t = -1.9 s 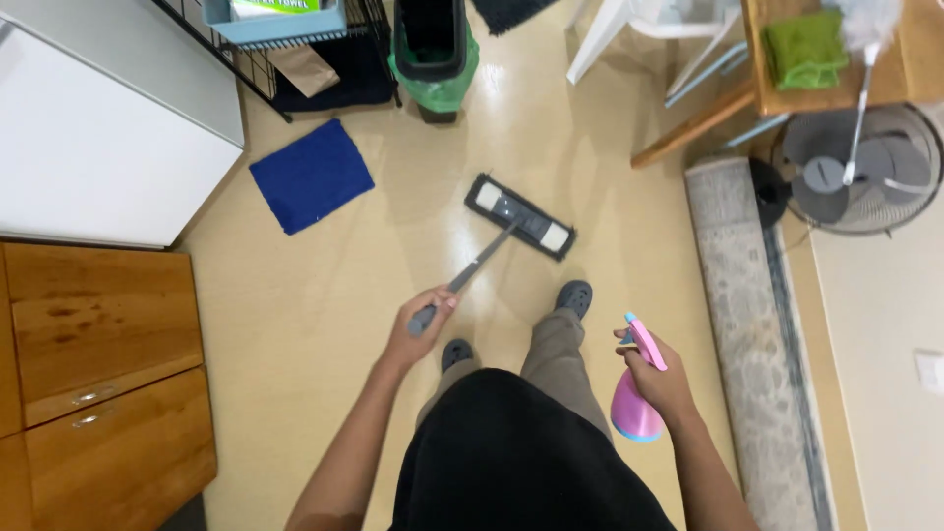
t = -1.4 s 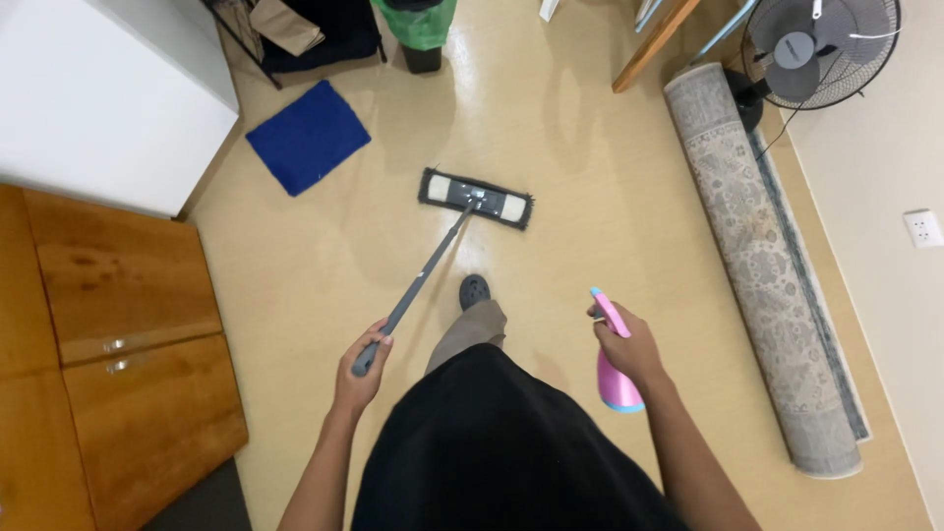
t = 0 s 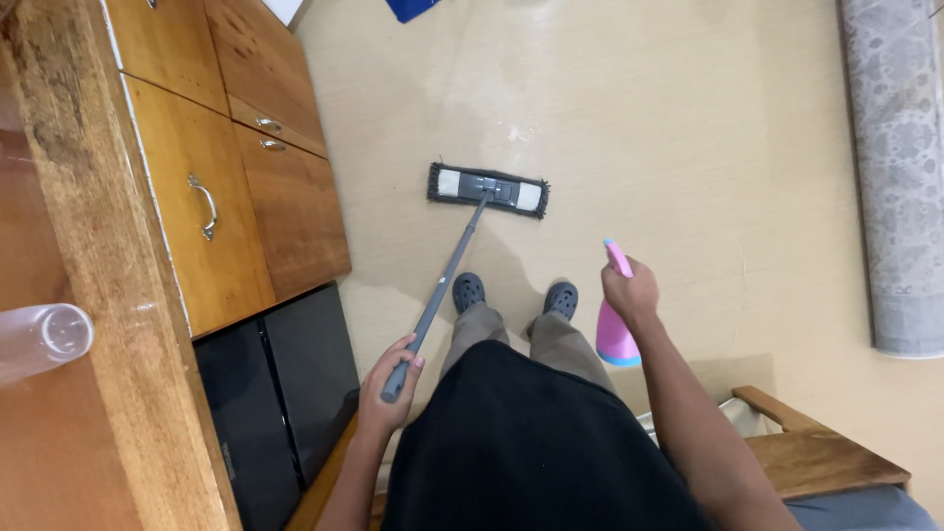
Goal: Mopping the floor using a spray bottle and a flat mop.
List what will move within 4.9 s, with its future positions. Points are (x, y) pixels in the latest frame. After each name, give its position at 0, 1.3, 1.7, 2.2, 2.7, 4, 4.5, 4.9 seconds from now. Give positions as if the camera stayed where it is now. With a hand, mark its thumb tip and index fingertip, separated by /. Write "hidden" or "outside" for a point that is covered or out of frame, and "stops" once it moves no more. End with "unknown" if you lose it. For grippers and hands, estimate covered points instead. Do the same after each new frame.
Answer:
gray flat mop: (487, 193) (530, 248) (496, 251) (397, 258) (375, 266) (386, 298) (339, 312) (380, 273)
pink spray bottle: (617, 316) (663, 291) (642, 302) (502, 361) (474, 382) (292, 307) (91, 275) (105, 282)
left hand: (420, 358)/(416, 365) (535, 413)/(525, 412) (482, 386)/(478, 389) (416, 382)/(407, 372) (406, 420)/(400, 399) (380, 429)/(372, 413) (352, 445)/(346, 433) (398, 391)/(406, 374)
right hand: (611, 271)/(606, 275) (651, 255)/(646, 257) (627, 264)/(627, 267) (484, 319)/(488, 316) (451, 337)/(458, 338) (228, 320)/(236, 270) (23, 329)/(4, 260) (378, 413)/(401, 372)

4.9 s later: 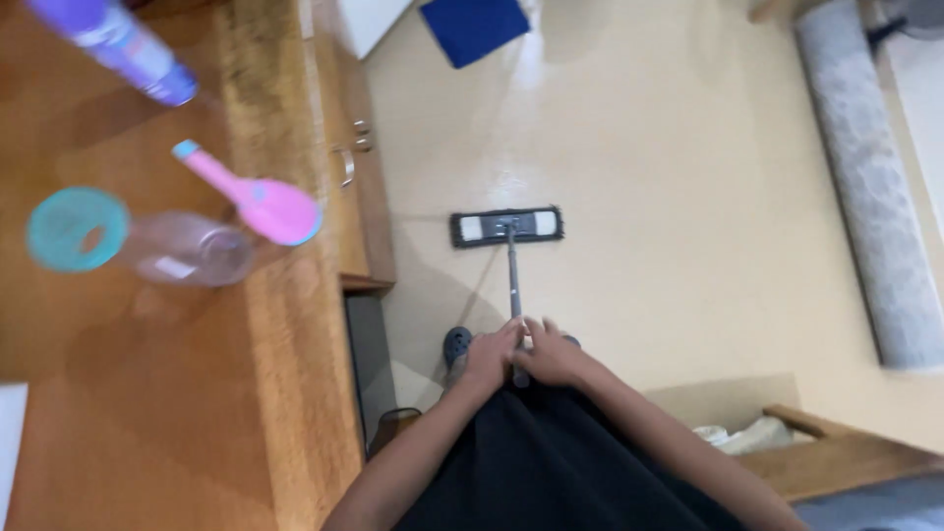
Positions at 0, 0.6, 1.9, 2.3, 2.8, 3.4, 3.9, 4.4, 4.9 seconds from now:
gray flat mop: (509, 229) (619, 215) (616, 49) (657, 193) (689, 107) (693, 144) (674, 158) (690, 82) (566, 210)
left hand: (516, 346)/(521, 330) (666, 368)/(667, 366) (632, 219)/(651, 199) (657, 382)/(691, 368) (645, 261)/(669, 243) (654, 282)/(670, 272) (613, 313)/(623, 298) (584, 244)/(586, 226) (604, 373)/(619, 351)
right hand: (510, 356)/(522, 323) (680, 384)/(677, 371) (651, 212)/(656, 204) (681, 389)/(686, 378) (668, 250)/(672, 251) (682, 306)/(689, 304) (663, 327)/(670, 314) (675, 218)/(683, 205) (629, 388)/(630, 364)

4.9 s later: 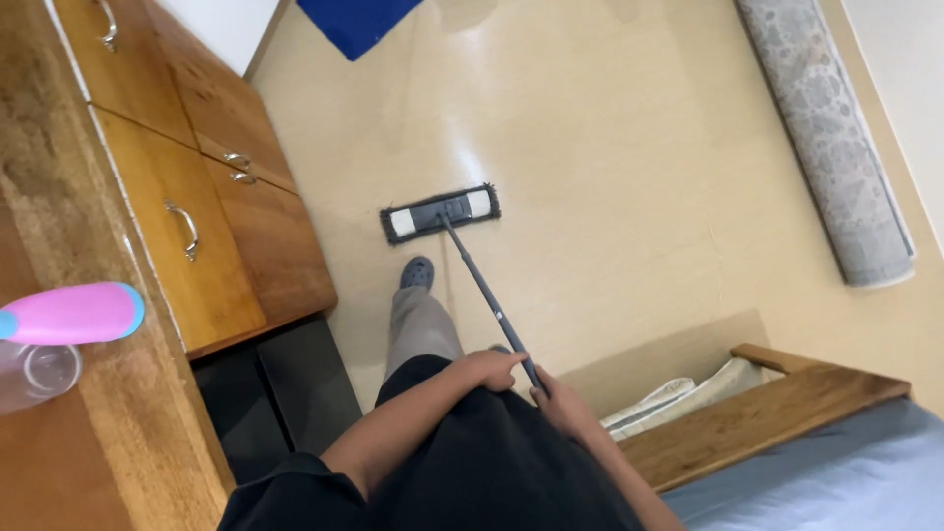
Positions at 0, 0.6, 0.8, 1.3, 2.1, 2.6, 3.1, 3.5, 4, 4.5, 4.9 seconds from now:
gray flat mop: (443, 215) (327, 25) (326, 28) (378, 211) (240, 53) (330, 232) (289, 159) (251, 134) (343, 244) (332, 227) (340, 230)
left hand: (511, 377)/(527, 348) (400, 274)/(399, 246) (387, 251)/(382, 226) (450, 377)/(461, 344) (336, 285)/(328, 264) (422, 373)/(420, 338) (365, 329)/(367, 297) (359, 315)/(354, 288) (489, 349)/(482, 308) (434, 325)/(421, 308) (474, 315)/(465, 295)
right hand: (532, 390)/(536, 363) (408, 147)/(418, 137) (395, 149)/(407, 137) (474, 397)/(480, 369) (313, 179)/(326, 164) (455, 405)/(458, 376) (383, 334)/(385, 307) (403, 243)/(390, 220) (535, 319)/(527, 307) (447, 358)/(441, 371) (496, 359)/(514, 371)

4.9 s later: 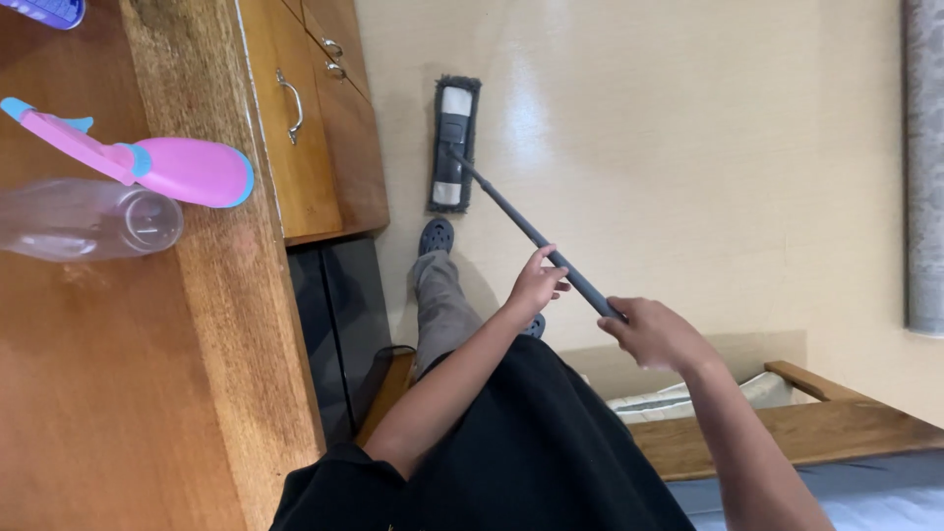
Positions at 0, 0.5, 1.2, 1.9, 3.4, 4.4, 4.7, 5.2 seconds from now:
gray flat mop: (454, 148) (396, 118) (391, 91) (393, 49) (387, 4) (356, 52) (365, 51) (384, 89)
left hand: (565, 269)/(553, 246) (495, 268)/(487, 259) (469, 272)/(446, 244) (471, 208)/(454, 191) (409, 153)/(403, 142) (460, 157)/(445, 145) (459, 193)/(437, 180) (472, 238)/(448, 220)
right hand: (601, 319)/(614, 335) (495, 305)/(502, 296) (467, 310)/(476, 289) (473, 223)/(466, 225) (440, 130)/(446, 124) (472, 165)/(464, 171) (473, 219)/(471, 218) (478, 271)/(477, 265)

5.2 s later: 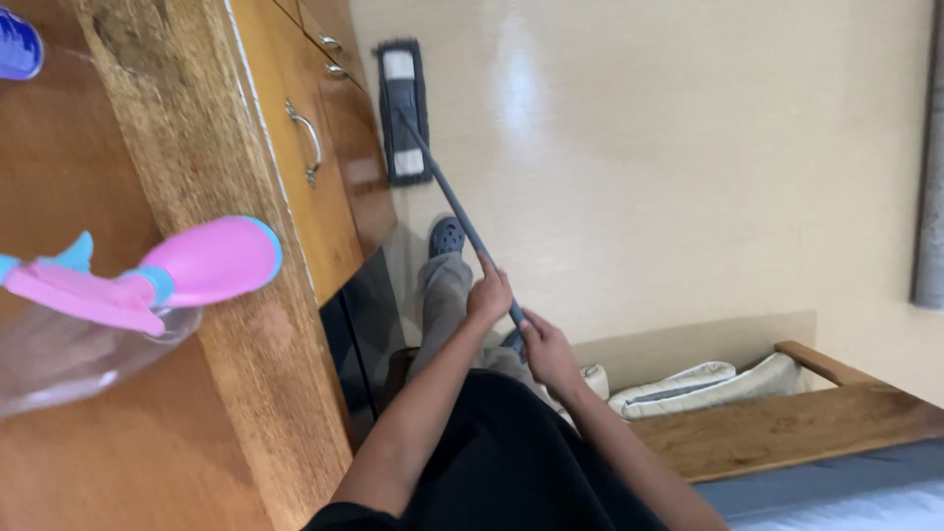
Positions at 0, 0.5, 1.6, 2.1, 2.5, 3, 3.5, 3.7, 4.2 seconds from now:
gray flat mop: (404, 115) outside outside (610, 212) (648, 88) (666, 173) (692, 260) (680, 247) (642, 214)
pink spray bottle: (174, 274) (174, 274) (174, 274) (174, 274) (174, 274) (174, 274) (174, 274) (174, 274) (209, 250)
left hand: (503, 269)/(475, 249) (477, 176)/(448, 153) (506, 233)/(503, 211) (584, 380)/(582, 359) (537, 341)/(530, 323) (552, 339)/(545, 324) (474, 375)/(462, 358) (329, 405)/(220, 442) (255, 228)/(85, 247)
right hand: (524, 322)/(518, 310) (481, 197)/(480, 188) (559, 205)/(562, 185) (619, 461)/(623, 437) (592, 292)/(602, 279) (653, 388)/(654, 376) (654, 416)/(641, 412) (653, 389)/(642, 392) (651, 389)/(635, 405)

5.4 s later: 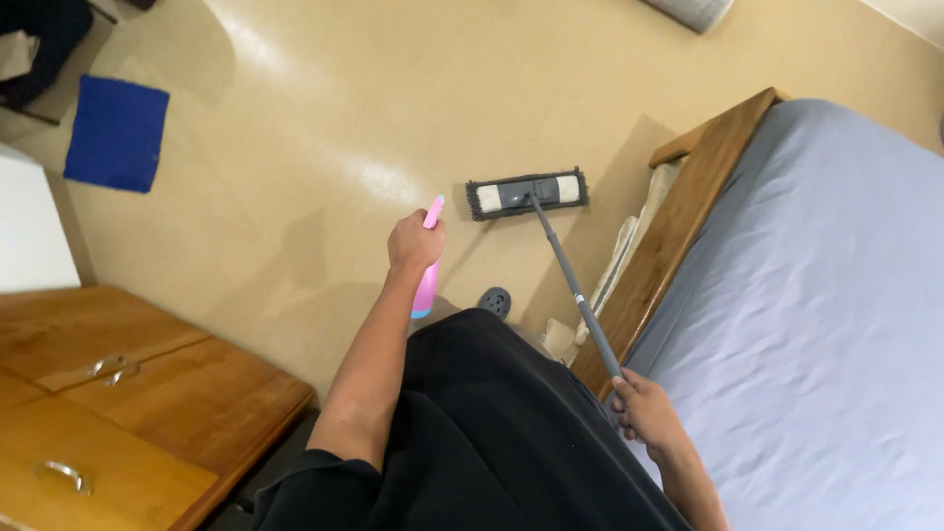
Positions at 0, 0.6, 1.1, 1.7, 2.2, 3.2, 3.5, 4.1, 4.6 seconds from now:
gray flat mop: (528, 195) (582, 107) (549, 9) outside (479, 111) (400, 25) (437, 141) (336, 65) (428, 70)
pink spray bottle: (426, 273) (426, 190) (452, 140) (494, 148) (415, 197) (455, 247) (433, 301) (463, 325) (492, 287)
left hand: (439, 220)/(431, 223) (454, 140)/(436, 152) (466, 88)/(455, 100) (497, 104)/(490, 110) (424, 156)/(419, 161) (440, 204)/(437, 207) (422, 259)/(419, 259) (430, 295)/(426, 297) (473, 248)/(467, 251)
right hand: (617, 379)/(609, 370) (619, 290)/(609, 290) (600, 175)/(594, 189) (587, 38)/(588, 52) (624, 270)/(624, 267) (533, 119)/(530, 111) (631, 243)/(623, 225) (486, 123)/(485, 122) (612, 136)/(608, 122)

